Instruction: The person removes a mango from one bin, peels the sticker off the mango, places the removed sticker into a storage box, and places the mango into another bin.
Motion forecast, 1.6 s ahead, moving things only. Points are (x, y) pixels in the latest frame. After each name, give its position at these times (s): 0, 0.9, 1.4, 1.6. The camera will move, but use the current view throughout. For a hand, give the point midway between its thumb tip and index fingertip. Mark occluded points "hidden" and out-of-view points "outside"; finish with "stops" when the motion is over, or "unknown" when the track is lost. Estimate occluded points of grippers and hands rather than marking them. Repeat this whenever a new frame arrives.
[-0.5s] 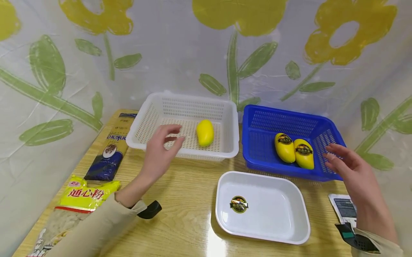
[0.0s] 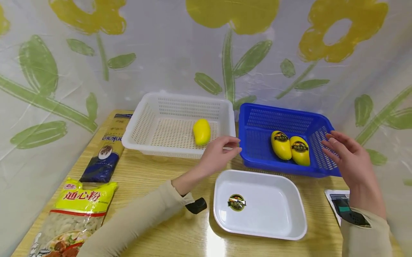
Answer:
left hand: (234, 145) (257, 136) (273, 124) (274, 123)
right hand: (322, 137) (329, 133) (349, 159) (341, 163)

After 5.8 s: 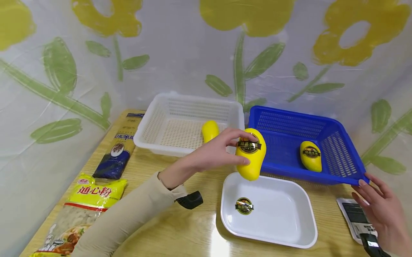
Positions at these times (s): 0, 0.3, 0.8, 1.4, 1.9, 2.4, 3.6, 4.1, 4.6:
yellow mango: (250, 154) (233, 159) (211, 180) (202, 189) (202, 192) stops
black and gold sticker: (249, 144) (232, 150) (211, 172) (203, 180) stops
left hand: (247, 151) (230, 158) (209, 178) (202, 186) (201, 189) (201, 187) (200, 182) stops
right hand: (353, 175) (354, 176) (355, 176) (367, 163) (316, 153) (278, 156) (217, 171) (209, 170) (203, 174)

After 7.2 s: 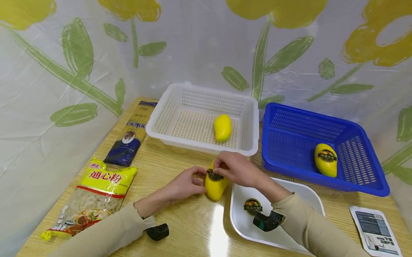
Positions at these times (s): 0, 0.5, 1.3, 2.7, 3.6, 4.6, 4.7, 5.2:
black and gold sticker: (215, 174) (215, 179) (214, 181) (272, 204) (274, 210) stops
right hand: (209, 172) (212, 173) (213, 178) (267, 196) (269, 202) stops

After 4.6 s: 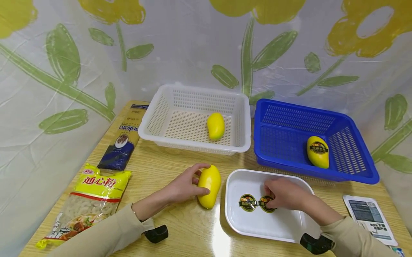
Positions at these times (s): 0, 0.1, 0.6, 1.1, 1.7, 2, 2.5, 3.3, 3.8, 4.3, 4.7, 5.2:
yellow mango: (209, 186) (208, 186) (208, 186) (208, 187) (208, 186) (208, 186) (209, 186) (214, 176) (214, 176) (210, 179) (206, 178) (206, 179)
left hand: (206, 178) (206, 178) (205, 177) (205, 177) (205, 178) (206, 178) (206, 178) (207, 168) (207, 167) (203, 170) (200, 171) (190, 165)
right hand: (262, 199) (262, 198) (263, 199) (264, 201) (263, 201) (263, 201) (262, 198) (239, 176) (229, 174) (221, 172) (216, 168) (209, 164)

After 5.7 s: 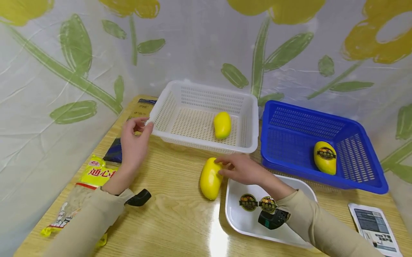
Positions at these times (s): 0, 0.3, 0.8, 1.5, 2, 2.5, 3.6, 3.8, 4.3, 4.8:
yellow mango: (211, 178) (208, 179) (205, 179) (202, 181) (214, 141) (231, 115) (202, 114) (199, 120) (198, 126) (198, 127)
left hand: (148, 122) (141, 115) (147, 120) (149, 121) stops
right hand: (212, 166) (203, 169) (195, 176) (189, 179) (206, 137) (225, 107) (195, 107) (191, 113) (190, 121) (191, 123)

